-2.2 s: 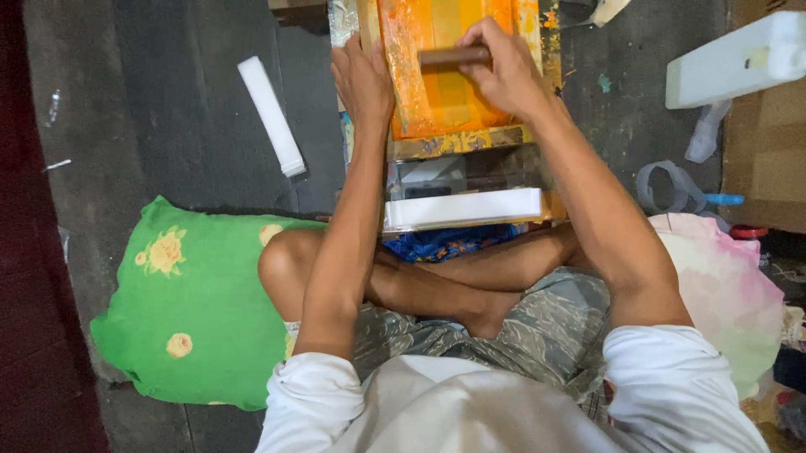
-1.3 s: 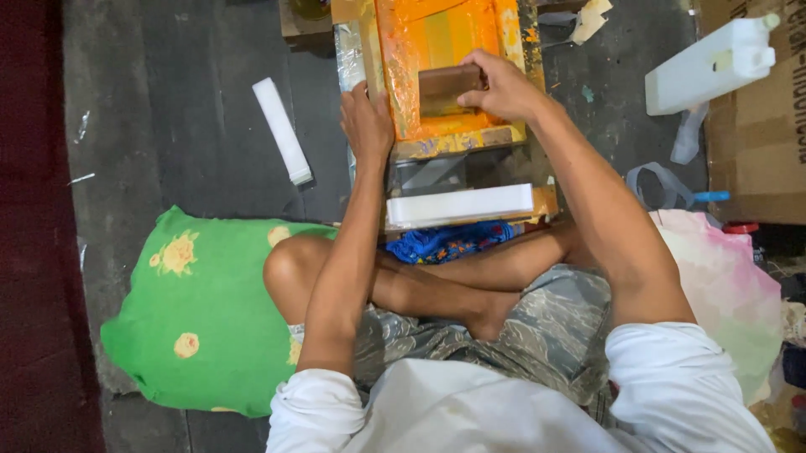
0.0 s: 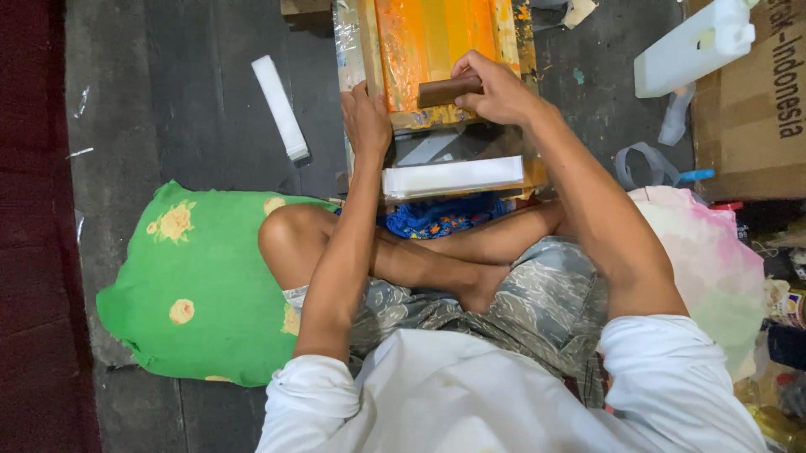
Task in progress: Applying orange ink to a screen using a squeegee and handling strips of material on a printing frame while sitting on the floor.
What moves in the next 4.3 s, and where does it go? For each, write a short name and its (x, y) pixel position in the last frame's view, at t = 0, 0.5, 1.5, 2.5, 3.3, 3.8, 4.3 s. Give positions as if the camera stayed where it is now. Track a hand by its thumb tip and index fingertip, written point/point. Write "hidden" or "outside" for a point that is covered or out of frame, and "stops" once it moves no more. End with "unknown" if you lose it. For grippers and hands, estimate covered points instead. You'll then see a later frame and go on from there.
brown wooden squeegee: (450, 91) (441, 40) (449, 91) hidden (454, 96) (444, 50) (436, 20)
wooden printing screen with orange ink: (443, 33) (443, 45) (446, 35) (443, 58) (443, 43) (440, 52) (438, 58)
left hand: (377, 93)/(366, 84) (373, 43)/(362, 36) (376, 84)/(368, 81) (366, 19)/(357, 14) (377, 94)/(368, 91) (374, 52)/(362, 45) (365, 33)/(353, 21)
right hand: (458, 99)/(455, 79) (452, 50)/(449, 31) (459, 99)/(453, 80) unknown

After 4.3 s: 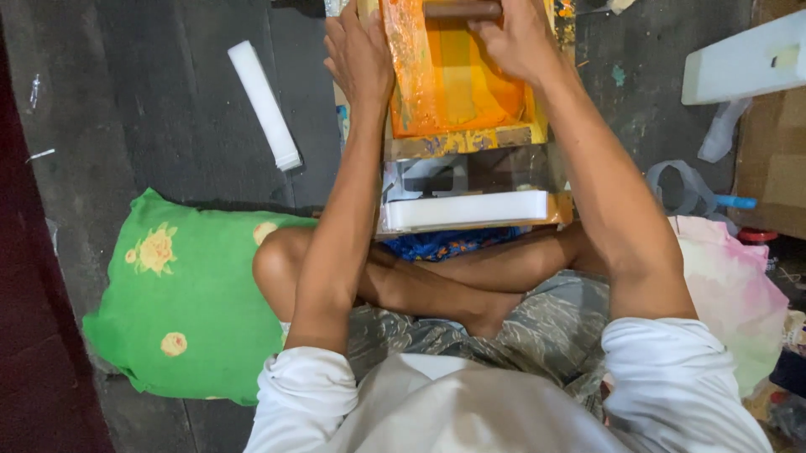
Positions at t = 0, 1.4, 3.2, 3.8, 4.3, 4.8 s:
brown wooden squeegee: (461, 10) outside hidden (462, 111) (459, 65) outside
left hand: (369, 18)/outside (372, 6)/outside (365, 18)/(353, 3) (376, 89)/(360, 75) (374, 66)/(358, 52) (362, 7)/outside
right hand: (471, 17)/outside outside unknown

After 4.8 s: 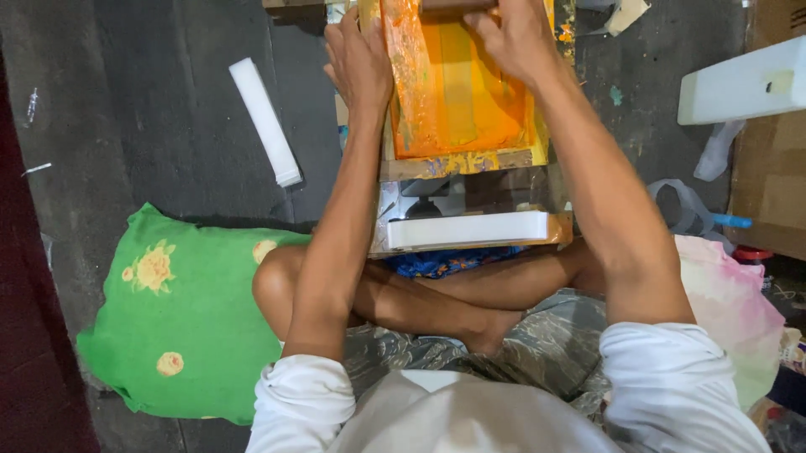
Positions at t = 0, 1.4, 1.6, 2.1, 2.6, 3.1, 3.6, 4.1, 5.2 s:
brown wooden squeegee: (457, 6) (444, 21) (442, 43) (455, 131) (453, 54) (449, 99) (521, 68) (539, 80) (539, 80)
wooden printing screen with orange ink: (461, 69) (458, 54) (455, 61) (451, 35) (453, 47) (450, 37) (441, 39) (454, 69) (468, 64)
left hand: (371, 23)/(356, 10) (377, 49)/(360, 38) (375, 45)/(359, 36) (378, 107)/(362, 93) (378, 81)/(361, 67) (375, 79)/(356, 61) (361, 105)/(349, 88) (395, 147)/(379, 112) (375, 111)/(352, 55)
right hand: (467, 15)/outside (457, 35)/(448, 12) (453, 56)/(448, 39) (466, 147)/(457, 130) (463, 68)/(456, 44) (459, 106)/(451, 93) (523, 93)/(535, 72) (551, 142)/(561, 128) (492, 185)/(486, 181)

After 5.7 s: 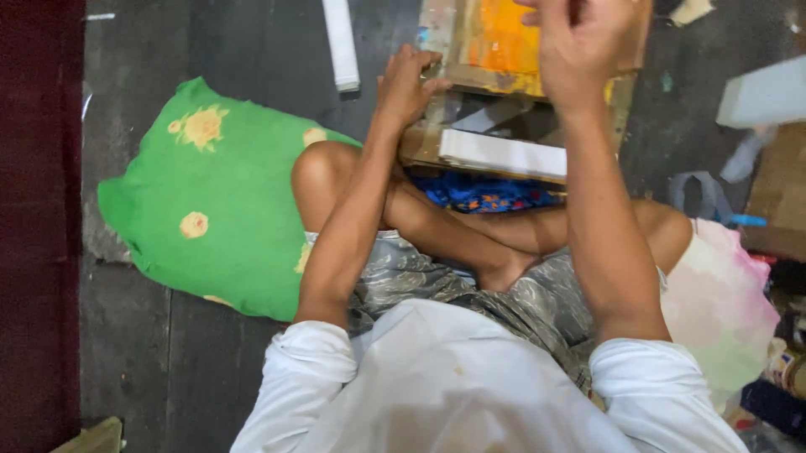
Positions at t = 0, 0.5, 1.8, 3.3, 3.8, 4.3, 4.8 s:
translucent white strip: (409, 45) (341, 39) (354, 51) hidden hidden hidden hidden
translucent white strip: hidden hidden hidden hidden (535, 138) (569, 133) (588, 151)
left hand: (447, 80)/(439, 53) (323, 57)/(332, 57) (348, 61)/(339, 46) (475, 92)/(482, 91) (508, 124)/(505, 120) (540, 114)/(532, 117) (586, 142)/(580, 147)
right hand: outside (342, 24)/(338, 24) (361, 65)/(370, 67) (536, 84)/(526, 78) (588, 138)/(588, 116) (622, 130)/(635, 113) (667, 123)/(646, 161)

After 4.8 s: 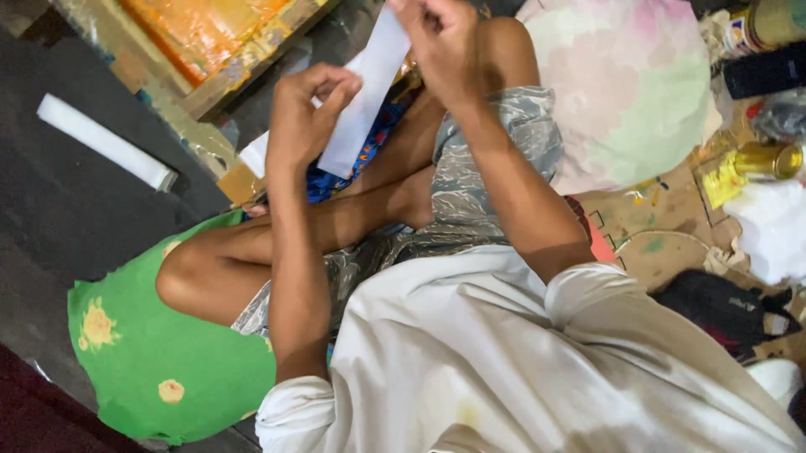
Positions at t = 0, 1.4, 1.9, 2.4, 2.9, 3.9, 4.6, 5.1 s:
translucent white strip: (368, 86) (262, 64) (267, 95) (268, 98) (257, 73) (249, 86) (250, 70) (257, 76)
left hand: (357, 80)/(359, 87) (199, 115)/(214, 117) (243, 97)/(251, 80) (268, 85)/(279, 83) (206, 122)/(208, 120) (237, 86)/(245, 47) (162, 131)/(179, 99) (194, 134)/(157, 108)
right hand: outside/(422, 41) outside/(320, 13) (295, 94)/(287, 83) (276, 70)/(269, 69) outside (280, 47)/(269, 25) (310, 2)/outside (320, 18)/outside

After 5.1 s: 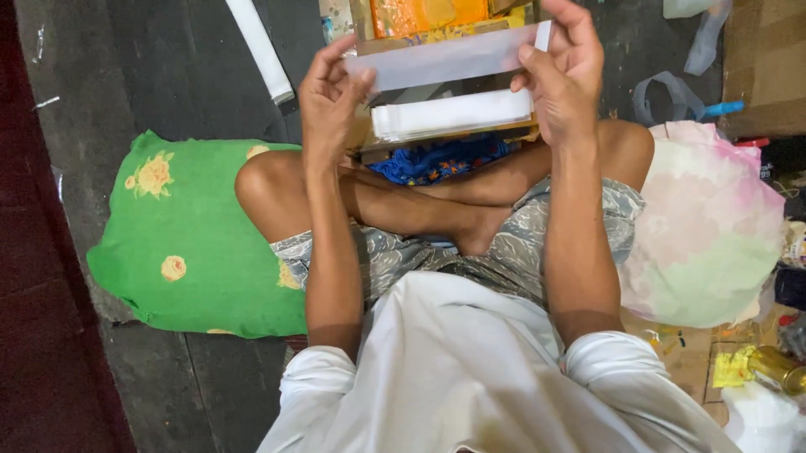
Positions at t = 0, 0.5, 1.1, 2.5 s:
translucent white strip: (447, 59) (446, 87) (444, 58) (454, 46)
left hand: (370, 72)/(354, 37) (448, 44)/(452, 39) (441, 103)/(447, 116) outside
right hand: (525, 46)/(543, 6) (462, 69)/(459, 50) (469, 22)/(467, 24) (464, 67)/(452, 57)

